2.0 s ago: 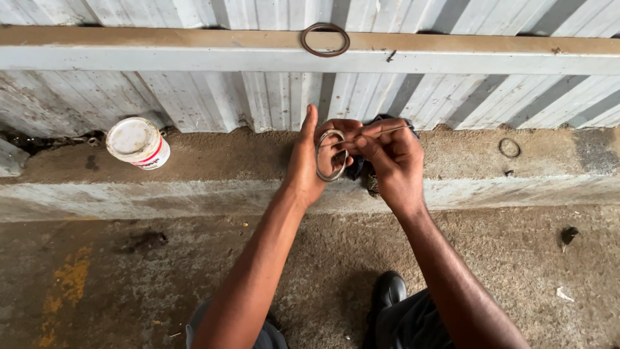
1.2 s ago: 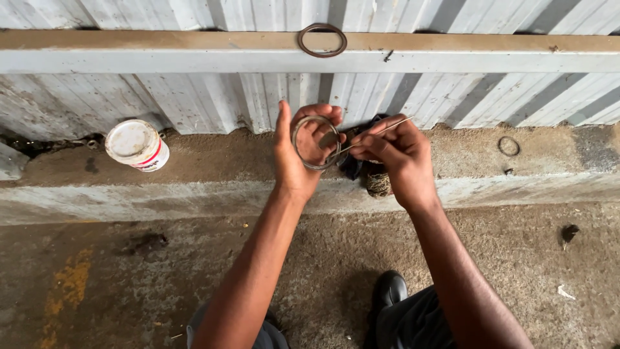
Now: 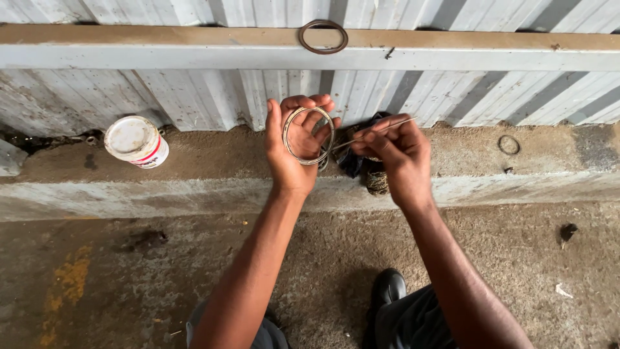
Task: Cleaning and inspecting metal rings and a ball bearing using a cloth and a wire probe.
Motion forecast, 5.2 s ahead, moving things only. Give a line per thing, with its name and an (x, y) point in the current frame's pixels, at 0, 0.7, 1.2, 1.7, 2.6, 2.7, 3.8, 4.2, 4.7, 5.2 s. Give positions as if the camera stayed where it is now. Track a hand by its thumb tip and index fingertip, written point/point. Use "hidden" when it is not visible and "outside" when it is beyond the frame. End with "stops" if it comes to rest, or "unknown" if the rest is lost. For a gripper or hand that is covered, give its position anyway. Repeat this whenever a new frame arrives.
silver metal ring: (308, 135) (317, 136) (318, 134) (322, 139) (329, 145) stops
thin wire probe: (371, 135) (349, 155) (346, 157) (353, 155) (367, 146) (379, 142) (388, 135) (387, 137) (385, 137) (362, 152)
left hand: (268, 104)/(307, 107) (268, 110)/(311, 109) (264, 106)/(319, 98) (272, 106)/(328, 100) (292, 108)/(344, 105) (293, 108)/(344, 103) (285, 109)/(330, 112) stops
right hand: (378, 133)/(377, 128) (350, 157)/(356, 155) (347, 159)/(352, 157) (355, 156)/(361, 155) (364, 148)/(367, 148) (374, 141)/(377, 143) (385, 133)/(388, 135) (380, 135)/(387, 137) (380, 135)/(386, 135) (360, 147)/(363, 151)

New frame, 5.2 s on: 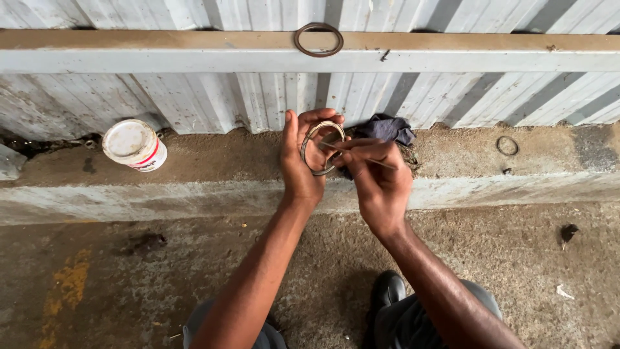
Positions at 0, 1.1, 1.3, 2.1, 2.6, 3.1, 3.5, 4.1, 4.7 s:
silver metal ring: (323, 148) (327, 148) (327, 149) (326, 149) (327, 152) (329, 158) stops
thin wire probe: (357, 155) (369, 144) (367, 143) (358, 149) (356, 150) (354, 156) (356, 154) (357, 154) (356, 162)
left hand: (284, 115)/(327, 115) (289, 110)/(338, 114) (289, 109)/(339, 114) (292, 110)/(338, 120) (297, 111)/(342, 120) (304, 110)/(341, 132) (310, 111)/(344, 132) (315, 113)/(345, 134) (317, 113)/(348, 136)
right hand: (356, 150)/(359, 153) (364, 145)/(369, 145) (364, 143)/(369, 144) (353, 153)/(360, 150) (353, 154)/(359, 149) (355, 159)/(359, 155) (356, 158)/(360, 154) (355, 161)/(358, 157) (354, 165)/(356, 164)

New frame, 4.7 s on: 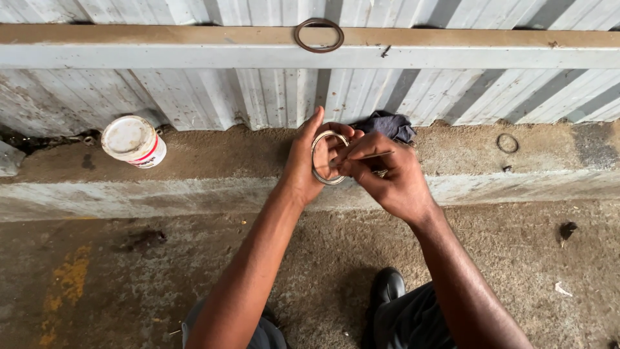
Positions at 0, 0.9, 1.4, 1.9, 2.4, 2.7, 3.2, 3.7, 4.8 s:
silver metal ring: (330, 157) (330, 159) (329, 157) (326, 156) (320, 148) (317, 145) stops
thin wire probe: (356, 159) (356, 164) (357, 164) (359, 162) (363, 154) (366, 151) (370, 144) (371, 144) (376, 139)
left hand: (317, 110)/(348, 133) (315, 111)/(346, 133) (314, 109)/(343, 132) (310, 111)/(339, 131) (293, 106)/(328, 120) (289, 106)/(322, 117) (284, 107)/(318, 118) (283, 106)/(319, 114) (284, 107)/(322, 110)
right hand: (354, 162)/(356, 161) (349, 167)/(351, 167) (347, 172)/(352, 169) (350, 173)/(353, 167) (350, 161)/(359, 157) (354, 158)/(360, 155) (367, 149)/(370, 146) (363, 151)/(369, 147) (368, 140)/(374, 141)

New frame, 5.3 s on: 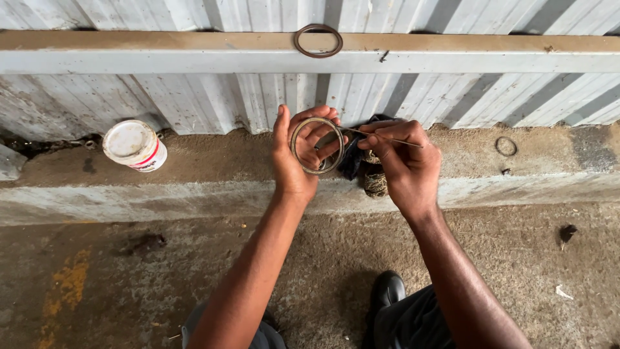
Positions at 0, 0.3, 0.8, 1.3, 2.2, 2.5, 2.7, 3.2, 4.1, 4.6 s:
silver metal ring: (317, 145) (322, 148) (320, 147) (320, 148) (319, 152) (322, 152) (324, 153) (327, 152) (380, 130) (368, 129)
thin wire probe: (384, 137) (382, 137) (395, 116) hidden hidden hidden hidden hidden (332, 156) hidden
dark blue and grey cloth: (363, 139) (363, 139) (363, 139) (363, 139) (377, 127) (367, 116) (401, 97) (434, 119) hidden hidden
left hand: (279, 110)/(322, 113) (284, 112)/(331, 112) (280, 118)/(324, 114) (281, 119)/(322, 116) (283, 123)/(321, 121) (287, 122)/(325, 124) (289, 121)/(326, 123) (296, 119)/(331, 122) (376, 192)/(375, 188) (328, 135)/(336, 118)
right hand: (374, 139)/(379, 139) (374, 139)/(379, 140) (408, 119)/(408, 123) (359, 144)/(357, 142) (364, 155)/(352, 136) (388, 117)/(389, 118) (428, 94)/(428, 98) (428, 107)/(415, 101) (411, 125)/(417, 120) (399, 127)/(404, 128)

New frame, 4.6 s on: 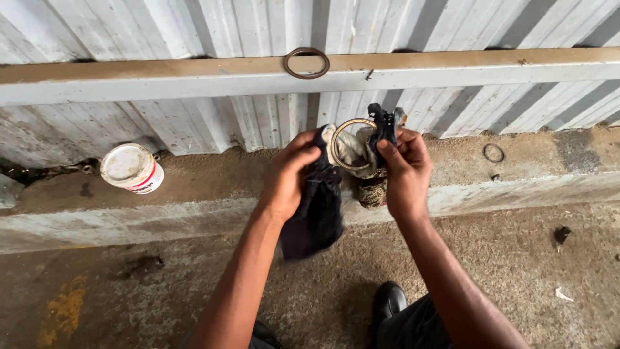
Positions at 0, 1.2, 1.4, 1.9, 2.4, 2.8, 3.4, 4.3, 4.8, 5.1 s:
silver metal ring: (356, 144) hidden hidden hidden hidden hidden (322, 161) (319, 162) (315, 160) (320, 177)
dark blue and grey cloth: (329, 184) (336, 176) (338, 172) (322, 183) (316, 208) (323, 184) (327, 181) (330, 175) (326, 183) (336, 197)
left hand: (317, 152)/(325, 136) (334, 149)/(330, 155) (325, 146)/(327, 154) (318, 144)/(317, 154) (333, 165)/(328, 179) (316, 143)/(320, 152) (299, 146)/(312, 159) (306, 145)/(321, 159) (310, 138)/(306, 130) (329, 152)/(329, 162)
right hand: (385, 142)/(388, 142) (354, 157)/(353, 146) (356, 156)/(359, 145) (351, 175)/(347, 177) (349, 177)/(345, 180) (351, 170)/(342, 171) (343, 181)/(330, 171) (345, 175)/(330, 170) (352, 172)/(340, 174) (351, 168)/(349, 171)

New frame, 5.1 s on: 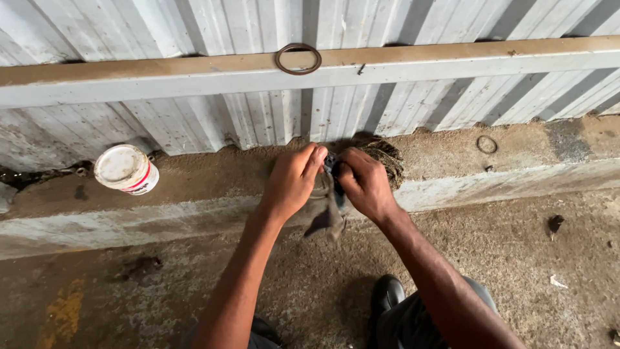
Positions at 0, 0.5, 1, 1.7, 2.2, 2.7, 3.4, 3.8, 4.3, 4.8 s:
silver metal ring: (316, 174) (316, 173) (308, 169) (297, 162) (297, 166) (321, 165) hidden hidden (322, 178) (316, 188)
dark blue and grey cloth: (330, 194) (342, 202) (320, 189) (320, 183) (352, 188) (360, 173) (325, 188) (338, 205) (368, 175) (351, 181)
left hand: (323, 149)/(324, 160) (321, 146)/(324, 161) (301, 138)/(314, 150) (273, 133)/(289, 149) (289, 135)/(296, 157) (335, 160)/(329, 156) (305, 144)/(306, 146) (312, 141)/(311, 149) (324, 159)/(328, 171) (324, 155)/(318, 180)
right hand: (346, 166)/(345, 168) (350, 163)/(345, 170) (331, 169)/(322, 172) (325, 178)/(324, 168) (372, 141)/(354, 139) (374, 148)/(358, 144) (339, 173)/(322, 181) (348, 157)/(338, 162) (356, 165)/(353, 154) (332, 176)/(327, 171)

